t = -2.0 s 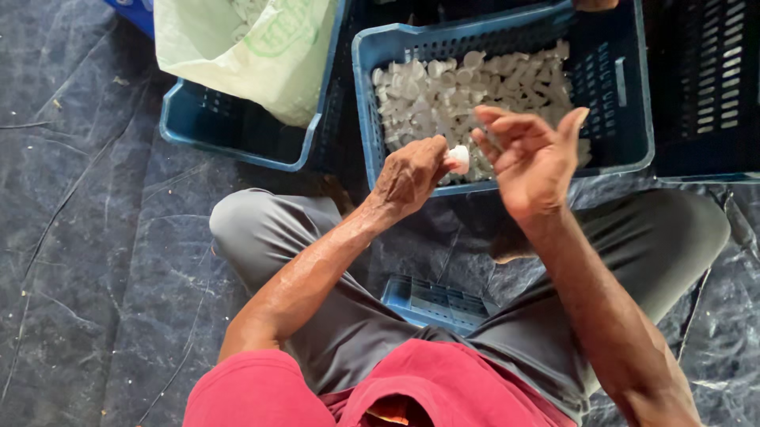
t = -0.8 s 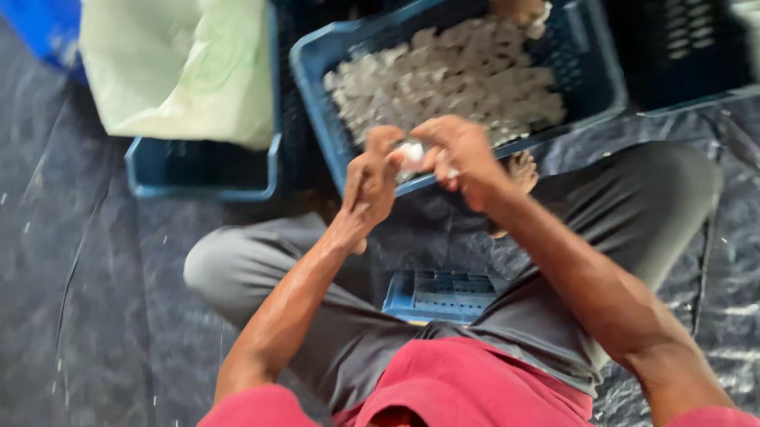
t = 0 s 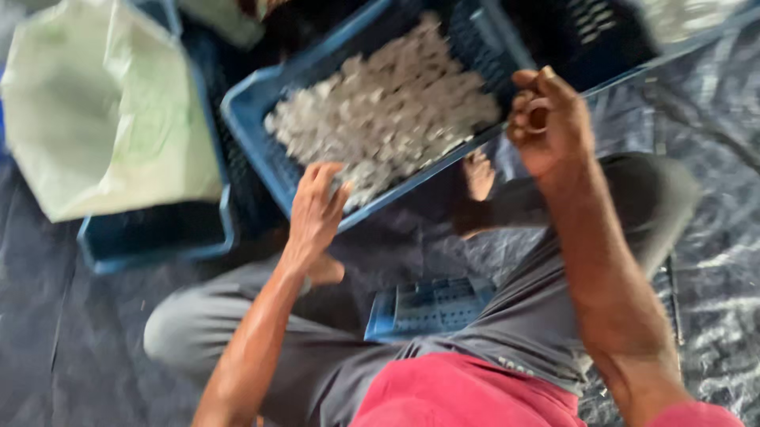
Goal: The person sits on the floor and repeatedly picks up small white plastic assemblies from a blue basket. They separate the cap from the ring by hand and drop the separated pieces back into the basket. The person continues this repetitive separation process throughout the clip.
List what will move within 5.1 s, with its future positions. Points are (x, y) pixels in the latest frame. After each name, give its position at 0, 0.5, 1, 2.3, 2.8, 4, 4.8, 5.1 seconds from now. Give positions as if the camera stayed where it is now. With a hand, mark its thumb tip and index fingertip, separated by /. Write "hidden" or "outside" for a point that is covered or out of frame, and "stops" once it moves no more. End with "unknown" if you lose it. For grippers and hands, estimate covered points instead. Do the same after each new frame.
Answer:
bunch of white plastic rings: (537, 115) (493, 135) (439, 165) hidden (407, 168) (400, 199) (496, 145) (535, 123)
white plastic cap assembly: hidden hidden (338, 154) (360, 176) (355, 179) (363, 187) (503, 68) hidden
left hand: (347, 187)/(340, 169) (383, 168)/(388, 160) (347, 155)/(338, 132) (335, 147)/(347, 168) (329, 154)/(338, 178) (338, 163)/(344, 178) (362, 174)/(350, 150) (353, 186)/(350, 173)
right hand: (548, 68)/(524, 75) (483, 93)/(474, 102) (415, 133)/(408, 134) (358, 175)/(362, 163) (399, 113)/(371, 138) (365, 168)/(362, 177) (495, 95)/(487, 96) (551, 69)/(534, 85)

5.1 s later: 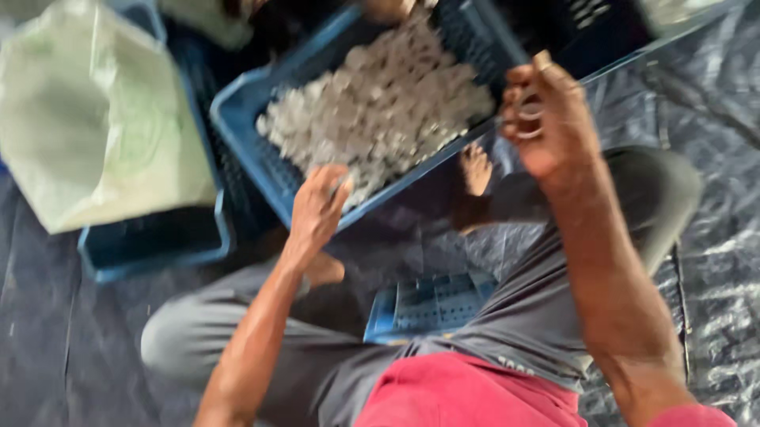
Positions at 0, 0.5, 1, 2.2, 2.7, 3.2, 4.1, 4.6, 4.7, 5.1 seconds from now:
bunch of white plastic rings: (528, 116) (498, 120) (454, 134) (475, 127) (483, 121) (465, 122) (390, 199) (376, 185) (387, 182) (395, 201)
left hand: (347, 187)/(344, 173) (391, 168)/(396, 158) (376, 168)/(385, 157) (357, 170)/(354, 159) (396, 176)/(417, 157) (386, 177)/(386, 161) (353, 180)/(345, 175) (320, 160)/(340, 166) (318, 163)/(335, 168) (327, 172)/(329, 180)
right hand: (543, 60)/(526, 77) (490, 80)/(486, 94) (437, 100)/(435, 100) (461, 85)/(457, 86) (480, 76)/(470, 88) (455, 78)/(447, 84) (358, 179)/(357, 184) (361, 188)/(339, 164) (366, 192)/(349, 152) (368, 193)/(353, 163)

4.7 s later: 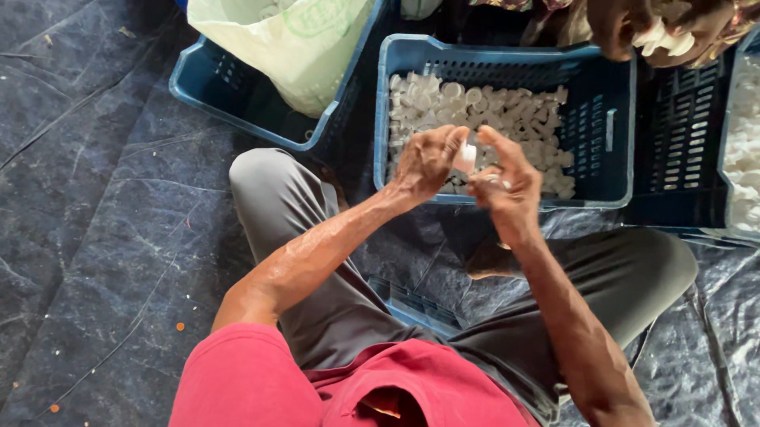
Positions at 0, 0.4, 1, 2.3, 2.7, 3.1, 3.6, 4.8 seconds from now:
bunch of white plastic rings: (499, 183) (490, 202) (487, 199) hidden (528, 166) (611, 183) (628, 190) (485, 194)
white plastic cap assembly: (464, 157) (469, 162) (470, 167) (460, 168) (418, 173) (753, 120) hidden hidden
left hand: (466, 131)/(460, 147) (468, 142)/(453, 151) (472, 148)/(453, 155) (459, 140)/(450, 154) (415, 162)/(415, 178) (664, 103)/(657, 110) (417, 157)/(422, 152) (456, 178)/(461, 111)
right hand: (475, 179)/(488, 141) (478, 181)/(476, 153) (493, 151)/(460, 164) (458, 175)/(458, 158) (561, 141)/(535, 132) (636, 154)/(615, 148) (659, 170)/(645, 180) (466, 167)/(457, 160)

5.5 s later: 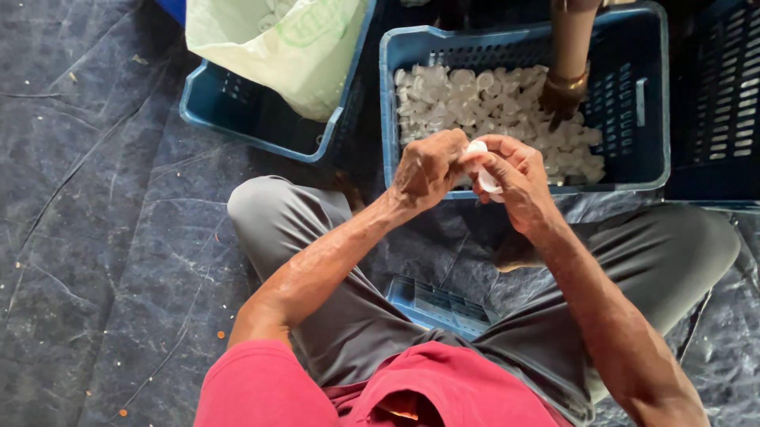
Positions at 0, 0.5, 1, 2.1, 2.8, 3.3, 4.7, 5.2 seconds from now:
bunch of white plastic rings: (489, 180) (489, 187) (487, 188) (496, 169) (498, 169) (538, 157) outside hidden
white plastic cap assembly: (475, 151) (472, 161) (473, 166) (465, 158) (468, 152) (443, 164) hidden hidden
left hand: (479, 152)/(455, 153) (475, 144)/(452, 153) (479, 157)/(451, 159) (451, 145)/(441, 174) (455, 139)/(444, 153) (434, 144)/(431, 165) (455, 176)/(449, 164) (384, 62)/(367, 64)
right hand: (480, 155)/(471, 149) (483, 144)/(464, 154) (482, 139)/(464, 163) (478, 165)/(476, 145) (484, 157)/(478, 144) (553, 135)/(532, 114) outside (452, 117)/(451, 116)

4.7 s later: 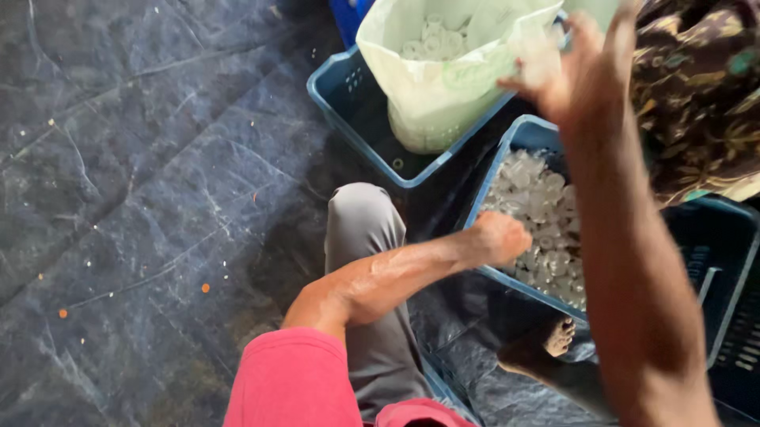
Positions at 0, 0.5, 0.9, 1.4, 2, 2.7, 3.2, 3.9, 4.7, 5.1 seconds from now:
white plastic cap assembly: hidden hidden hidden hidden (557, 234) (579, 265) (582, 282) (588, 274) (563, 283) (565, 287)
white plastic cap assembly: hidden hidden hidden hidden (540, 239) (512, 253) (544, 278) (552, 257) (536, 263) (535, 265)
left hand: (510, 261)/(508, 248) (530, 143)/(509, 136) (544, 124)/(530, 116) (555, 125)/(539, 119) (565, 193)/(548, 184) (545, 255)/(530, 246) (580, 284)/(575, 274) (580, 282)/(589, 243) (561, 282)/(550, 278) (561, 286)/(549, 281)
right hand: (629, 18)/(559, 20) (534, 210)/(530, 207) (481, 223)/(487, 203) (472, 218)/(476, 204) (556, 242)/(565, 235) (594, 279)/(618, 258) (599, 308)/(618, 284) (585, 295)/(591, 272) (567, 282)/(547, 279) (609, 283)/(561, 275)

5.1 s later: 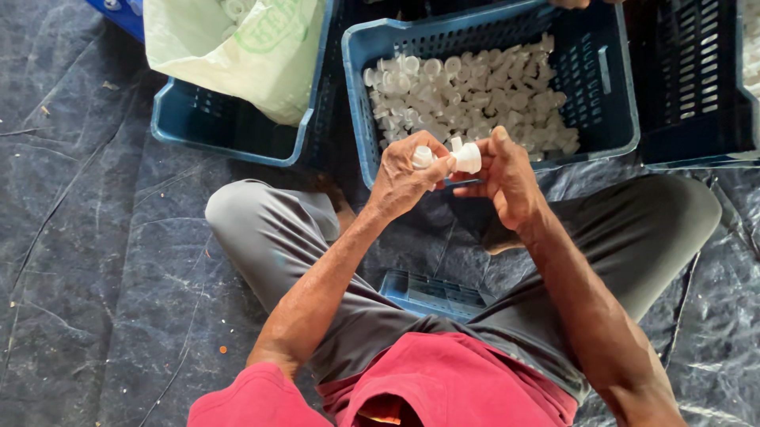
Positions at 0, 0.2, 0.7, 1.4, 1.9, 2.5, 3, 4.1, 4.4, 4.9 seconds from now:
white plastic cap assembly: (464, 158) (461, 161) (460, 163) (453, 157) (516, 154) hidden hidden hidden hidden hidden
white plastic cap assembly: (423, 158) (422, 159) (424, 164) (414, 157) (421, 174) (436, 153) (448, 164) (437, 160) (442, 167) (444, 172)
white plastic ring: hidden hidden hidden (494, 178) (497, 187) (499, 199) (471, 200) (498, 187) (493, 188) (484, 190)
white plastic ring: hidden hidden hidden hidden hidden hidden hidden (444, 161) (449, 169) (458, 180)
left hand: (453, 161)/(445, 163) (451, 163)/(442, 166) (449, 166)/(441, 165) (441, 161)/(434, 160) (446, 176)/(440, 164) (435, 139)/(429, 132) (445, 139)/(429, 152) (419, 126)/(417, 147) (427, 134)/(422, 156) (435, 139)/(424, 159)
right hand: (499, 129)/(462, 150) (467, 157)/(457, 150) (464, 156)/(452, 155) (480, 155)/(468, 148) (544, 159)/(536, 170) (494, 150)/(469, 156) (454, 159)/(441, 167) (509, 131)/(474, 133) (541, 128)/(465, 140) (465, 156)/(458, 153)

